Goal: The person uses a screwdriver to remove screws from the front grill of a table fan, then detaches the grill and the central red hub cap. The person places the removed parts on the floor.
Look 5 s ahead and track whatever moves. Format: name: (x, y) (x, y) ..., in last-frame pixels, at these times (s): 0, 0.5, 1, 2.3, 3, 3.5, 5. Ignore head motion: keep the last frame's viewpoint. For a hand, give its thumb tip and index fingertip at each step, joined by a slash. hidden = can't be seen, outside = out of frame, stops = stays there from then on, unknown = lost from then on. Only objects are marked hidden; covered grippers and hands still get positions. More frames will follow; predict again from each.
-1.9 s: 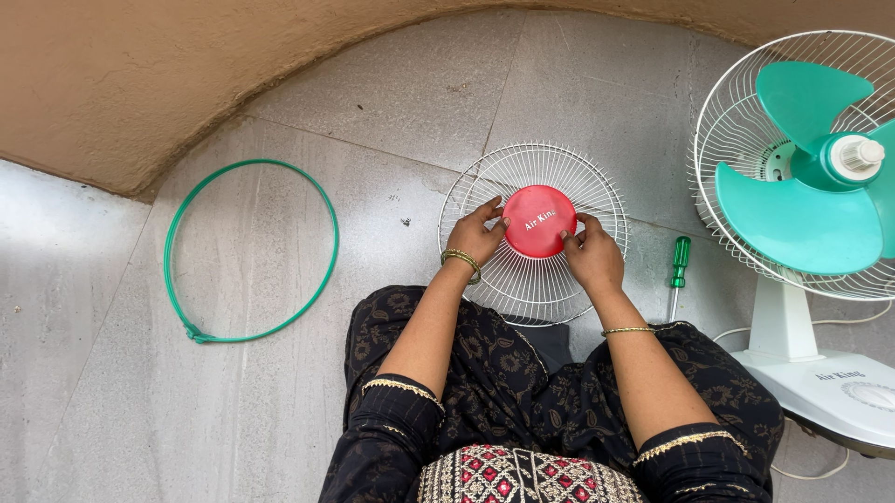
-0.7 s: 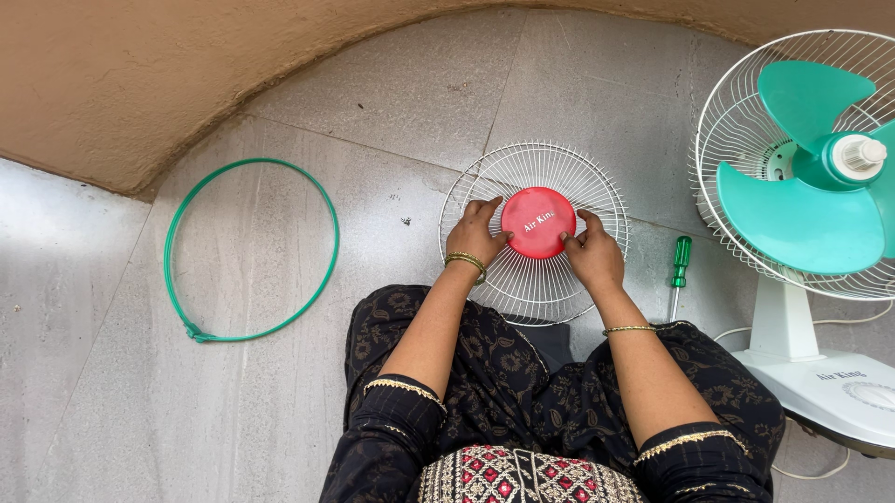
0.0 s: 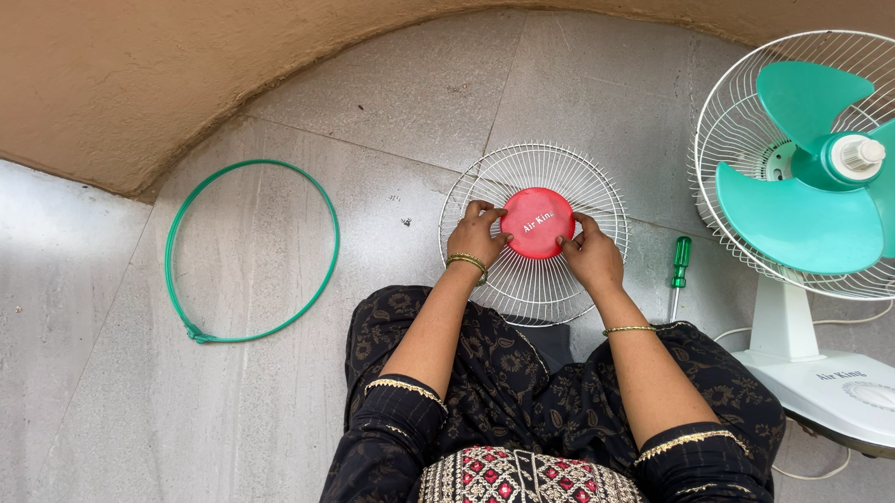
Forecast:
red round hub cap: (537, 222) (538, 223) (539, 223) (540, 223) (539, 223) (539, 222) (545, 203)
left hand: (510, 240)/(504, 213) (510, 240)/(508, 214) (514, 233)/(507, 214) (495, 219)/(450, 200) (516, 231)/(453, 198) (515, 233)/(453, 197) (475, 205)/(457, 193)
right hand: (560, 241)/(576, 216) (559, 242)/(574, 212) (560, 242)/(577, 215) (574, 230)/(615, 206) (571, 228)/(635, 213) (569, 229)/(635, 215) (590, 217)/(642, 203)

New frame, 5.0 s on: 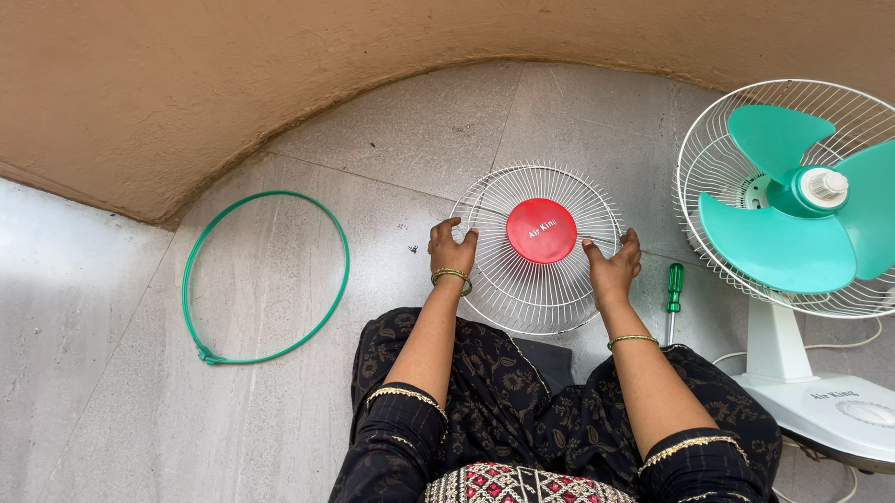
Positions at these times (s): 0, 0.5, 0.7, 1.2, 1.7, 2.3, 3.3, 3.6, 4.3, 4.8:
red round hub cap: (541, 231) (548, 225) (549, 224) (543, 232) (539, 238) (549, 238) (567, 224) (575, 223) stops
white wire front fan grill: (537, 246) (537, 239) (539, 238) (536, 245) (535, 251) (542, 250) (550, 232) (552, 227) stops
left hand: (475, 232)/(457, 221) (450, 220)/(443, 214) (446, 217)/(441, 211) (455, 222)/(432, 221) (452, 223)/(434, 228) (444, 225)/(441, 226) (432, 209)/(451, 207) (428, 207)/(455, 201) (422, 205)/(462, 193) (421, 206)/(459, 191)
right hand: (583, 244)/(632, 231) (592, 245)/(634, 234) (591, 246)/(633, 235) (591, 242)/(620, 234) (590, 242)/(616, 235) (601, 240)/(623, 234) (611, 236)/(636, 232) (615, 235)/(639, 232) (621, 233)/(642, 231) (620, 228)/(641, 231)

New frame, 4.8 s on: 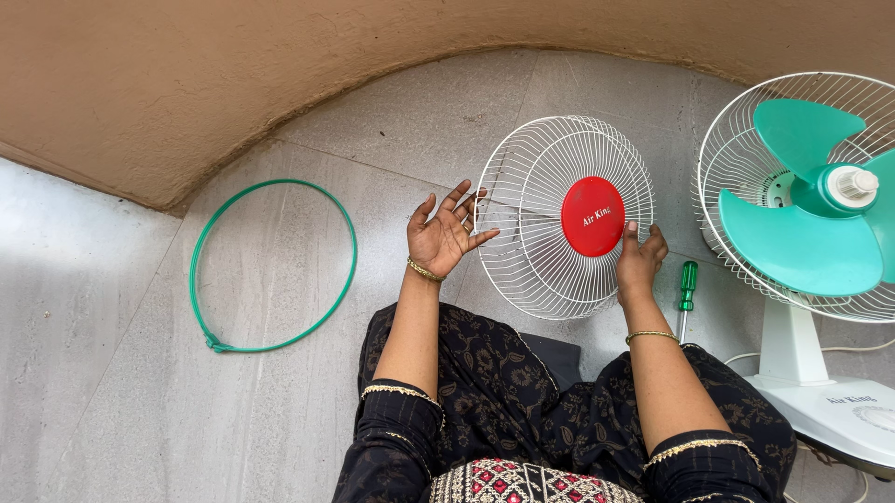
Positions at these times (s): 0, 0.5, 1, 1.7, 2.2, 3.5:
red round hub cap: (593, 217) (588, 216) (590, 220) (578, 210) (586, 211) (542, 228)
white wire front fan grill: (565, 218) (559, 223) (560, 227) (551, 224) (549, 220) (544, 217)
left hand: (430, 198)/(469, 183) (431, 202)/(480, 184) (438, 211)/(494, 194) (419, 196)/(455, 179) (446, 221)/(472, 172) (573, 312)/(602, 285)
right hand: (633, 223)/(654, 227) (619, 221)/(645, 224) (617, 221)/(643, 223) (594, 229)/(597, 214) (589, 230)/(601, 206) (623, 239)/(585, 234)

